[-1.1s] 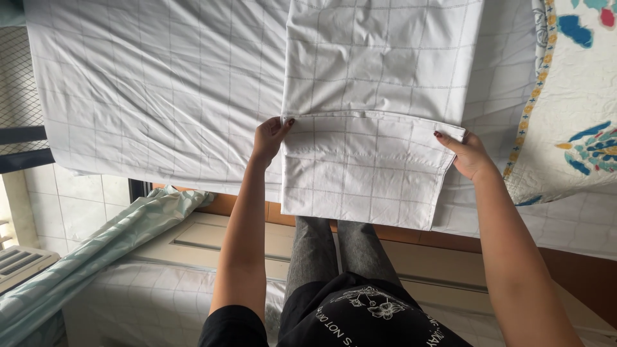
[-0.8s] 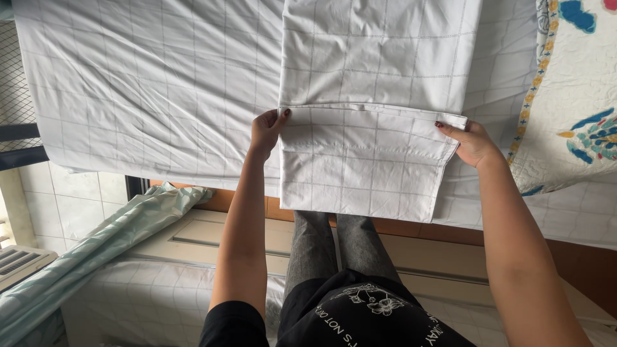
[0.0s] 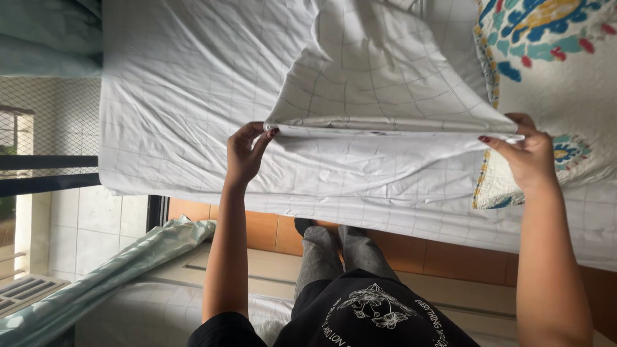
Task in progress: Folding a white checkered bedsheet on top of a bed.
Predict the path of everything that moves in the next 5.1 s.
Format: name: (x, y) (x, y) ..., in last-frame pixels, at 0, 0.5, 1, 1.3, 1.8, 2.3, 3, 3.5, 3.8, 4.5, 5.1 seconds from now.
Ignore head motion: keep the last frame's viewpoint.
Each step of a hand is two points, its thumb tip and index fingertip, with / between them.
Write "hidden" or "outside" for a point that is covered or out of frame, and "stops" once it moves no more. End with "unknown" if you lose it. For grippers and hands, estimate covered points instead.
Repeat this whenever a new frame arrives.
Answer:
white checkered bedsheet: (384, 92) (366, 92) (362, 149) (362, 148) (362, 147) (363, 157) (360, 156) (359, 151) (360, 137) (359, 129) (360, 128)
left hand: (273, 132)/(273, 128) (259, 133)/(256, 127) (286, 200)/(288, 196) (295, 185)/(290, 191) (296, 170)/(290, 175) (290, 199)/(287, 197) (289, 207)/(286, 208) (295, 164)/(293, 174) (291, 158)/(291, 166) (285, 120)/(291, 127) (290, 116)/(291, 131)
right hand: (485, 141)/(489, 132) (465, 149)/(468, 138) (428, 216)/(425, 209) (432, 202)/(430, 202) (429, 181)/(434, 193) (436, 214)/(435, 211) (425, 225)/(430, 225) (420, 163)/(422, 177) (421, 156)/(425, 165) (426, 120)/(426, 122) (433, 113)/(432, 133)

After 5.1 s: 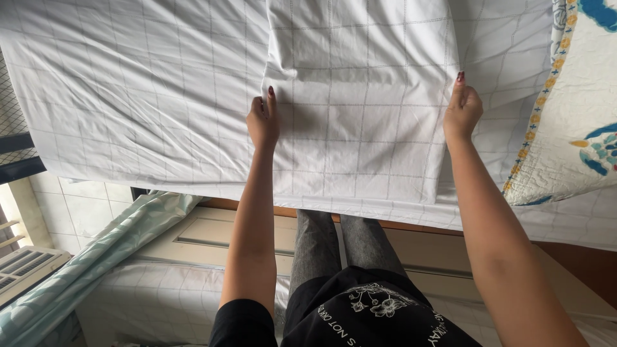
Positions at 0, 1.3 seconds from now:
left hand: (267, 92)/(271, 111) (240, 128)/(222, 112)
right hand: (459, 79)/(454, 105) (466, 130)/(485, 114)

